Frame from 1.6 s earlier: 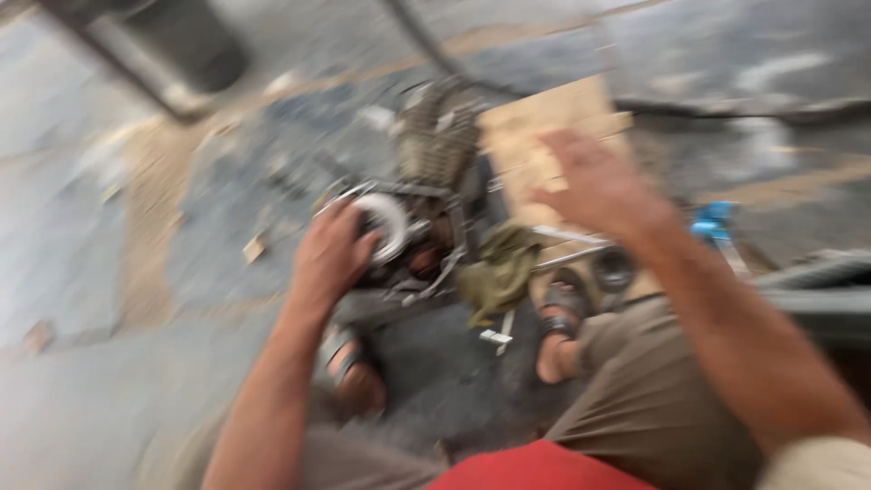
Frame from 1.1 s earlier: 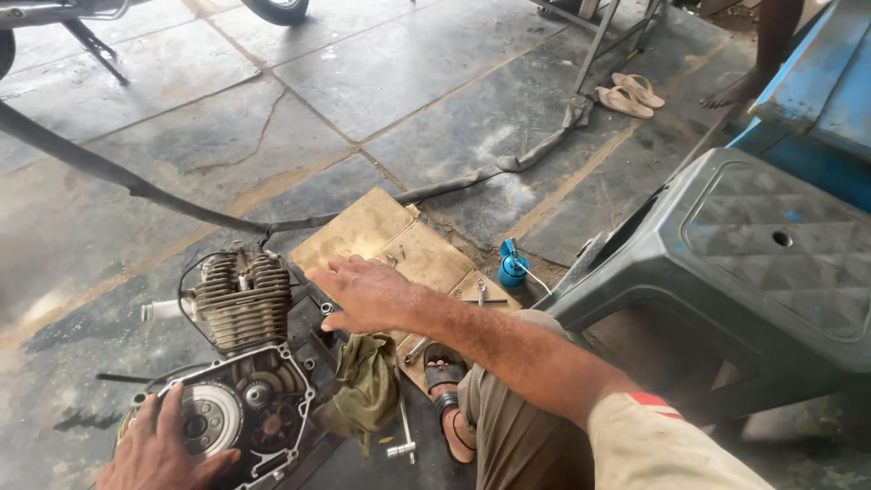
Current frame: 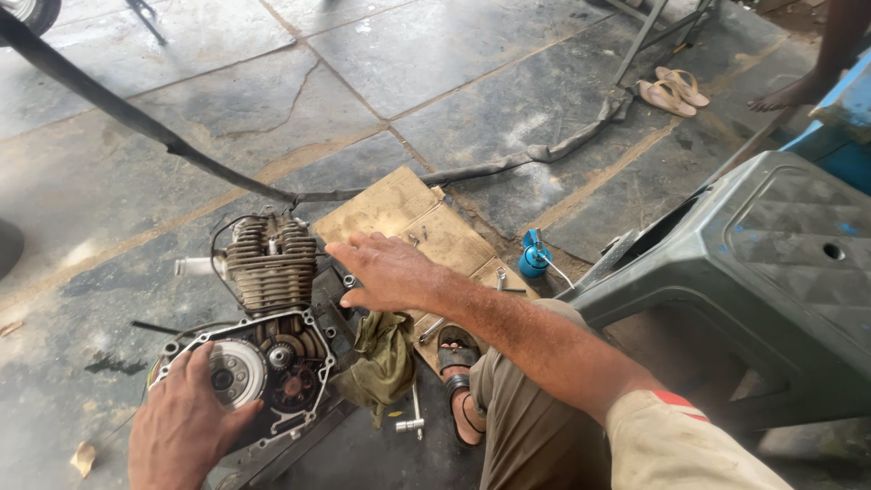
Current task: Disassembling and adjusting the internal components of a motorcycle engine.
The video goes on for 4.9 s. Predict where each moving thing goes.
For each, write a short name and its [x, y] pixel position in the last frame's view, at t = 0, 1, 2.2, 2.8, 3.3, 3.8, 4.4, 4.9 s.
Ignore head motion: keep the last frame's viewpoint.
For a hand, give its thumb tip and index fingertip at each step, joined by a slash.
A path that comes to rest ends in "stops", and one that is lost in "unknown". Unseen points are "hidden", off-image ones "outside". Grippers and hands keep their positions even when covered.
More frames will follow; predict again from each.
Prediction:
round silver clutch assembly: [227, 377] [251, 372] stops
left hand: [259, 409]/[200, 350] [239, 388]/[229, 384] [240, 393]/[227, 394] [244, 391]/[230, 391] [247, 390]/[231, 391] [245, 390]/[229, 391] [244, 389]/[231, 391] [238, 392]/[230, 393]
right hand: [348, 306]/[332, 247] [379, 295]/[368, 241] [322, 376]/[310, 333] [311, 371]/[300, 342] [309, 366]/[307, 344] [308, 368]/[313, 346] [308, 367]/[301, 342] [312, 371]/[300, 339]

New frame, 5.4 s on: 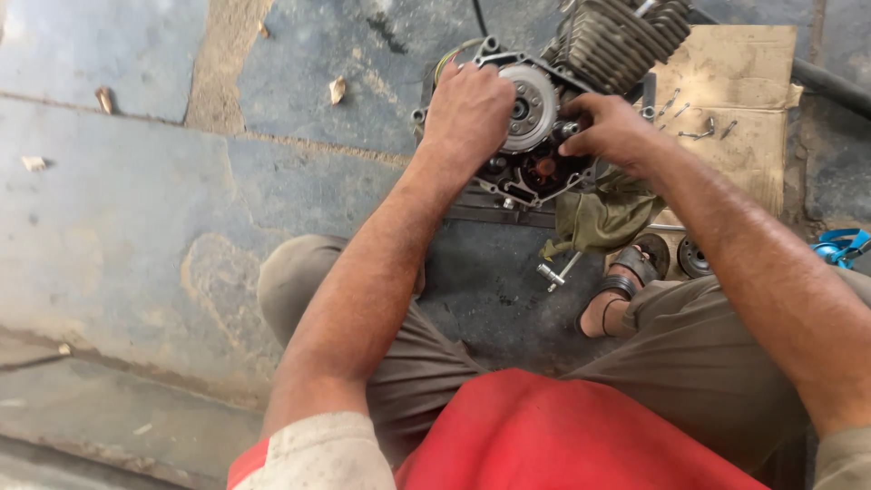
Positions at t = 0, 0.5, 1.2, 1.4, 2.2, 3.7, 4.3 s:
round silver clutch assembly: [520, 108] [512, 103] [516, 95] [520, 102] [538, 110] [533, 108] [529, 104]
left hand: [490, 103]/[493, 104] [493, 97]/[494, 92] [492, 99]/[493, 95] [497, 108]/[495, 99] [529, 157]/[558, 66] [522, 153]/[552, 71] [522, 151]/[551, 59]
right hand: [562, 152]/[560, 116] [554, 149]/[557, 110] [557, 143]/[560, 91] [582, 139]/[588, 83] [740, 128]/[790, 63] [705, 147]/[754, 68] [692, 165]/[722, 96]

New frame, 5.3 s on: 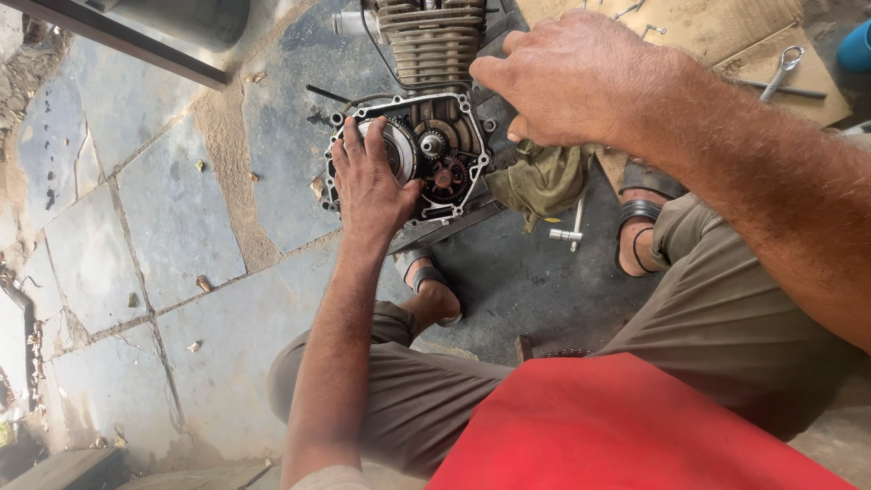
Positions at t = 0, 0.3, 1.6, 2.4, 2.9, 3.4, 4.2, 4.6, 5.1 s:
round silver clutch assembly: [389, 152] [390, 153] [384, 158] [370, 163] [369, 163] [368, 165] stops
left hand: [413, 187]/[379, 120] [417, 184]/[375, 116] [408, 197]/[363, 117] [404, 193]/[340, 127] [407, 197]/[339, 127] [395, 212]/[345, 127] [398, 207]/[348, 126] [393, 198]/[341, 128] [394, 197]/[340, 128]
right hand: [520, 137]/[500, 73] [522, 141]/[504, 77] [513, 147]/[485, 88] [492, 163]/[456, 100] stops

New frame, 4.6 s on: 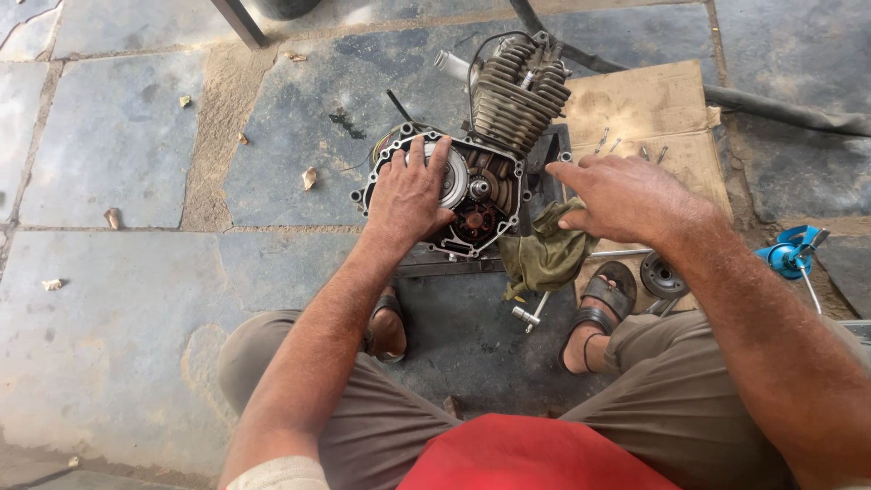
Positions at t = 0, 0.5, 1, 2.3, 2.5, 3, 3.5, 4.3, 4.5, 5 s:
left hand: [445, 215]/[445, 137] [448, 214]/[443, 137] [436, 209]/[449, 142] [436, 204]/[443, 145] [445, 212]/[439, 145] [440, 190]/[407, 113] [390, 226]/[380, 193] [396, 223]/[384, 190] [392, 230]/[342, 191] [398, 227]/[361, 213]
right hand: [565, 226]/[555, 167] [564, 227]/[557, 167] [565, 229]/[557, 168] [564, 231]/[554, 172] [564, 231]/[554, 172] [568, 231]/[558, 173] [571, 232]/[565, 175] [573, 227]/[567, 170] [578, 223]/[574, 162] [577, 225]/[571, 165]

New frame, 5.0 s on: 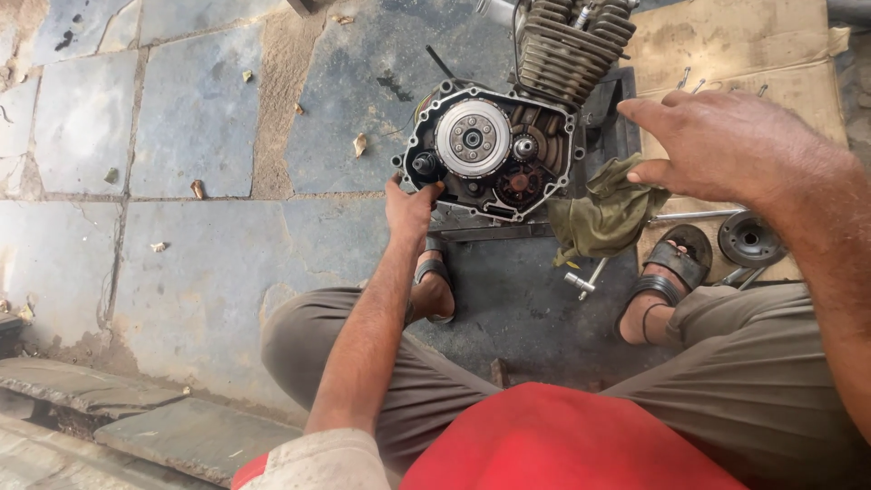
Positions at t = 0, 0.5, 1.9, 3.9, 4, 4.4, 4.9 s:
olive green rag: [604, 214] [604, 214] [607, 210] [524, 185] [505, 181] [550, 197] [559, 280]
right hand: [640, 178]/[636, 105] [641, 182]/[642, 107] [658, 210]/[657, 164] [522, 209]/[533, 214] [536, 174]/[550, 183] [559, 166]/[541, 167] [537, 302]/[567, 300]

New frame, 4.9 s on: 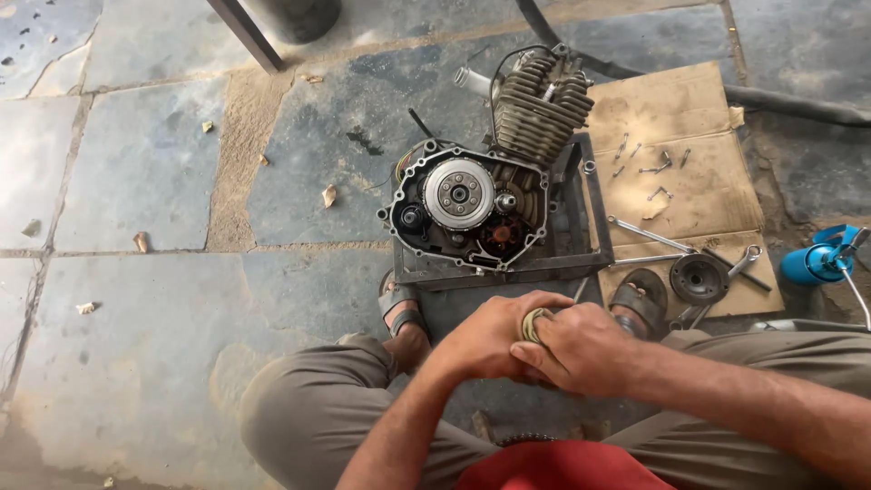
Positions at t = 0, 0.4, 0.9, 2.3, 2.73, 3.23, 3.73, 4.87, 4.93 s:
olive green rag: [536, 327] [555, 317] [569, 351] [588, 386] [586, 378] [590, 392] [584, 389] [536, 393] [533, 393]
motorcycle engine: [493, 171] [493, 171] [493, 171] [482, 186] [482, 182] [488, 188] [488, 192] [495, 192] [495, 192]
left hand: [549, 386]/[570, 299] [578, 366]/[578, 262] [580, 332]/[571, 314] [580, 410]/[600, 357] [592, 397]/[597, 357] [595, 401]/[602, 366] [588, 401]/[599, 369] [534, 416]/[560, 373] [536, 422]/[554, 369]
right hand: [520, 348]/[546, 346] [543, 316]/[550, 315] [531, 290]/[532, 278] [537, 101]/[551, 111] [538, 83]/[560, 90] [537, 105]/[556, 104] [540, 111]/[550, 110] unknown

